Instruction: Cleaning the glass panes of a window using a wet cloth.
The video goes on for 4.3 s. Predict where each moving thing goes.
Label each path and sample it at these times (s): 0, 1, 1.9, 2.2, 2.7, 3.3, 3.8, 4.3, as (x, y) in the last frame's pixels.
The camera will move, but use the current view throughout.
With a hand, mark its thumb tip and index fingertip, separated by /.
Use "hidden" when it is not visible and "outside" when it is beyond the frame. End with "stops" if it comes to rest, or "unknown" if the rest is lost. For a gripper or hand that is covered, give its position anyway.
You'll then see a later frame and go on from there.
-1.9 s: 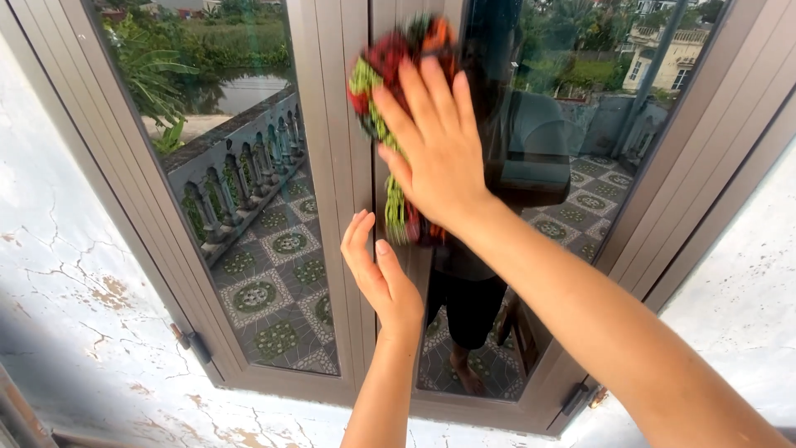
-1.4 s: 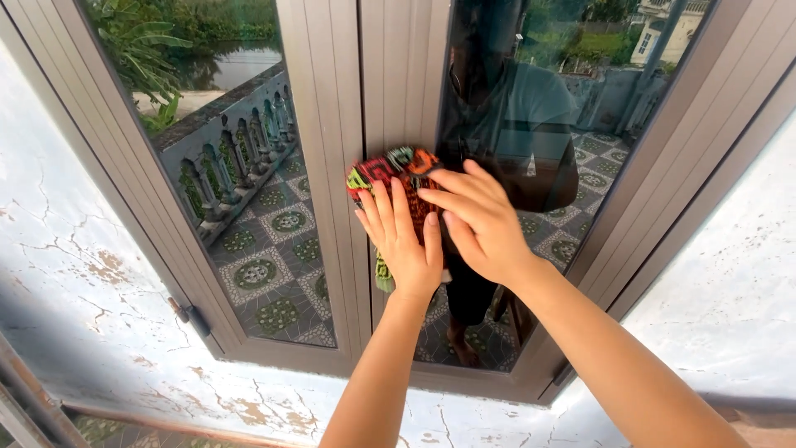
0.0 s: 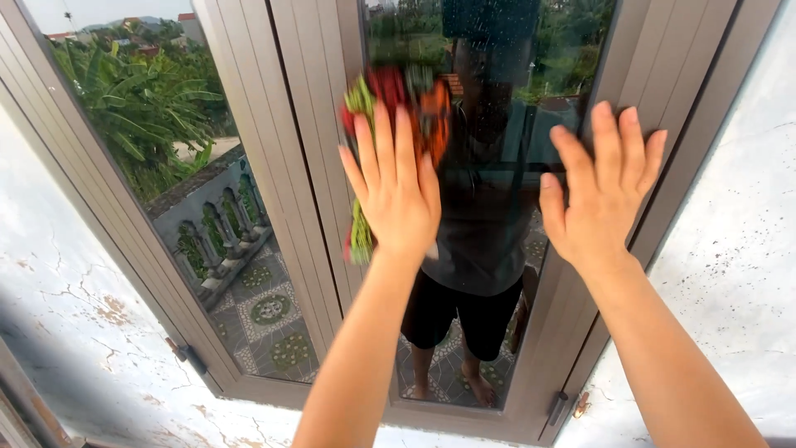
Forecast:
multicolored patterned cloth: (396, 137) (519, 254) (642, 14) (633, 127) (552, 134) (446, 216) (409, 283) (399, 138)
left hand: (424, 154)/(401, 110) (538, 270)/(543, 241) (655, 40)/outside (643, 154)/(680, 109) (577, 154)/(574, 110) (468, 226)/(453, 198) (425, 291)/(415, 266) (425, 136)/(409, 101)
right hand: (549, 174)/(555, 135) (616, 215)/(640, 172) (639, 216)/(672, 176) (640, 228)/(701, 182) (616, 218)/(629, 175) (600, 204)/(595, 174) (516, 253)/(507, 229) (520, 253)/(505, 236)

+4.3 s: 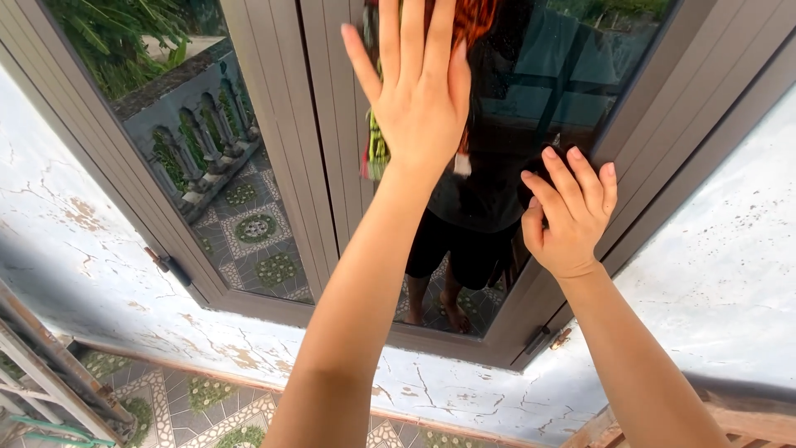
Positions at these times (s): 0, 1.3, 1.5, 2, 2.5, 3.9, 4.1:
multicolored patterned cloth: (423, 44) (437, 296) (480, 224) (493, 289) (555, 202) (616, 55) (661, 93)
left hand: (454, 44)/outside (457, 316)/(449, 301) (503, 248)/(500, 229) (510, 302)/(510, 289) (564, 219)/(578, 198) (625, 88)/(621, 62) (665, 126)/(697, 77)
right hand: (540, 196)/(526, 176) (535, 210)/(536, 189) (539, 211)/(539, 186) (596, 227)/(605, 200) (597, 229)/(611, 208) (590, 234)/(593, 215) (591, 236)/(635, 215)

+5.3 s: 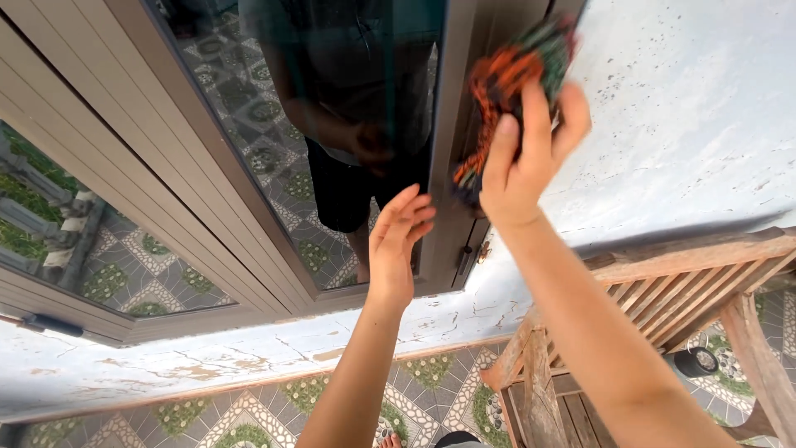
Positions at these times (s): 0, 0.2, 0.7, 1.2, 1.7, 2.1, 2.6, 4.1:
multicolored patterned cloth: (516, 93) (467, 160) (460, 133) (435, 59) (378, 220) (224, 98) (228, 224) (224, 221)
left hand: (409, 213)/(415, 186) (406, 224)/(415, 207) (417, 230)/(431, 221) (375, 235)/(386, 225) (300, 248)/(302, 240) (280, 268)/(280, 253) (235, 318)/(229, 304) (266, 312)/(266, 302)
right hand: (506, 118)/(522, 90) (443, 176)/(460, 146) (455, 148)/(459, 128) (445, 74)/(431, 33) (364, 232)/(335, 218) (203, 98)/(147, 8) (235, 231)/(201, 214) (242, 228)/(219, 213)

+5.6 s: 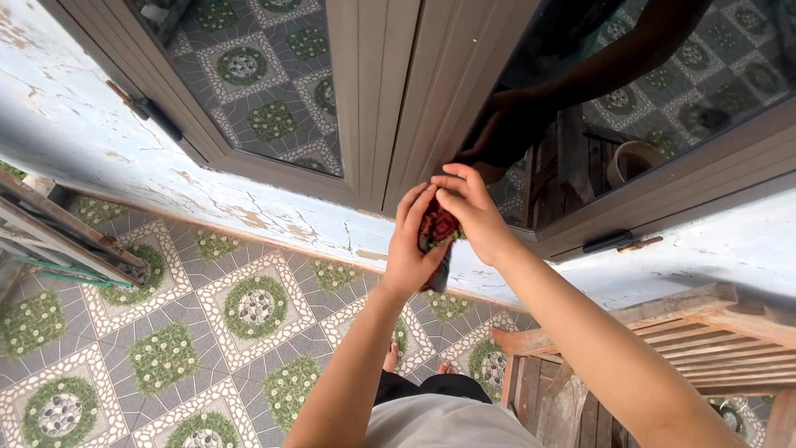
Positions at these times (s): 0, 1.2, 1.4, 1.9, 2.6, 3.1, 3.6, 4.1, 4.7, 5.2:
multicolored patterned cloth: (439, 229) (387, 200) (387, 211) (416, 193) (434, 204) (470, 106) (467, 25) (459, 137) (421, 204) (433, 185)
left hand: (447, 242)/(432, 188) (350, 183)/(378, 169) (356, 196)/(377, 184) (427, 188)/(409, 179) (438, 202)/(419, 192) (477, 135)/(448, 98) (467, 71)/(415, 1) (465, 160)/(436, 118) (428, 218)/(412, 197) (436, 184)/(412, 168)
right hand: (444, 194)/(444, 170) (492, 220)/(484, 209) (494, 230)/(485, 220) (539, 209)/(534, 197) (596, 184)/(579, 168) (600, 183)/(580, 174) (608, 163)/(592, 149) (604, 167)/(585, 154) (586, 176)/(568, 167) (582, 178)/(563, 173)

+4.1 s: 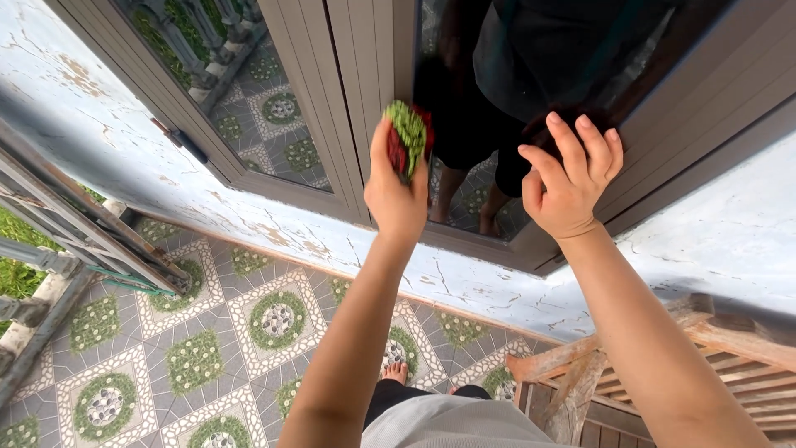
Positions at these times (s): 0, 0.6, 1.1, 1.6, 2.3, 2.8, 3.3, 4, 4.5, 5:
multicolored patterned cloth: (408, 139) (404, 208) (407, 189) (430, 228) (421, 232) (407, 230) (484, 235) (568, 182) (513, 233) (689, 99)
left hand: (417, 160)/(384, 124) (413, 222)/(395, 202) (410, 187)/(388, 174) (438, 239)/(419, 224) (420, 239)/(406, 222) (410, 237)/(398, 218) (486, 252)/(482, 229) (568, 197)/(560, 163) (521, 243)/(509, 226) (674, 133)/(706, 77)
right hand: (543, 162)/(524, 151) (531, 171)/(514, 164) (527, 173)/(511, 170) (529, 176)/(516, 173) (532, 175)/(519, 173) (532, 180)/(519, 179) (611, 199)/(597, 188) (628, 201)/(619, 198) (614, 213)/(606, 211) (668, 202)/(657, 192)

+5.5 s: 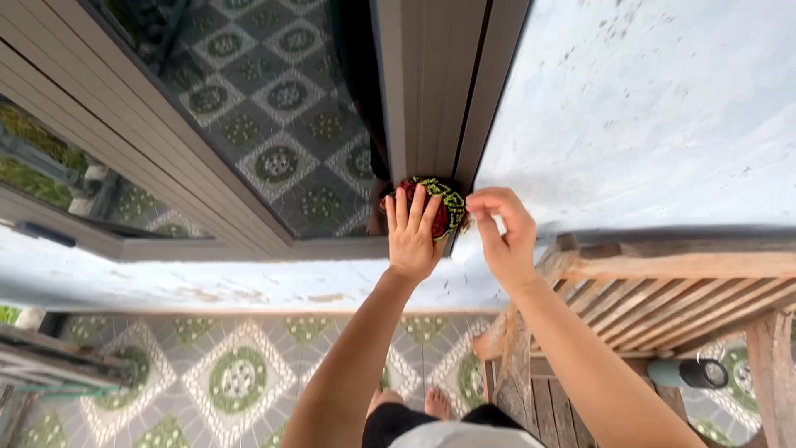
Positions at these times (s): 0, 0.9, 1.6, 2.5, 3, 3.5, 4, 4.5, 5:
multicolored patterned cloth: (429, 207) (450, 130) (436, 124) (401, 255) (376, 254) (377, 255) (342, 250) (238, 236) (237, 267)
left hand: (445, 231)/(436, 195) (472, 169)/(464, 127) (467, 156)/(444, 110) (380, 250)/(396, 224) (350, 254)/(365, 229) (355, 253)/(374, 228) (315, 248)/(329, 224) (227, 229)/(218, 248) (255, 281)/(223, 264)
right hand: (482, 210)/(474, 203) (439, 190)/(426, 165) (483, 156)/(496, 120) (451, 223)/(446, 205) (449, 233)/(440, 210) (422, 238)/(411, 216) (372, 227)/(362, 220) (329, 247)/(316, 239) (321, 251)/(313, 245)

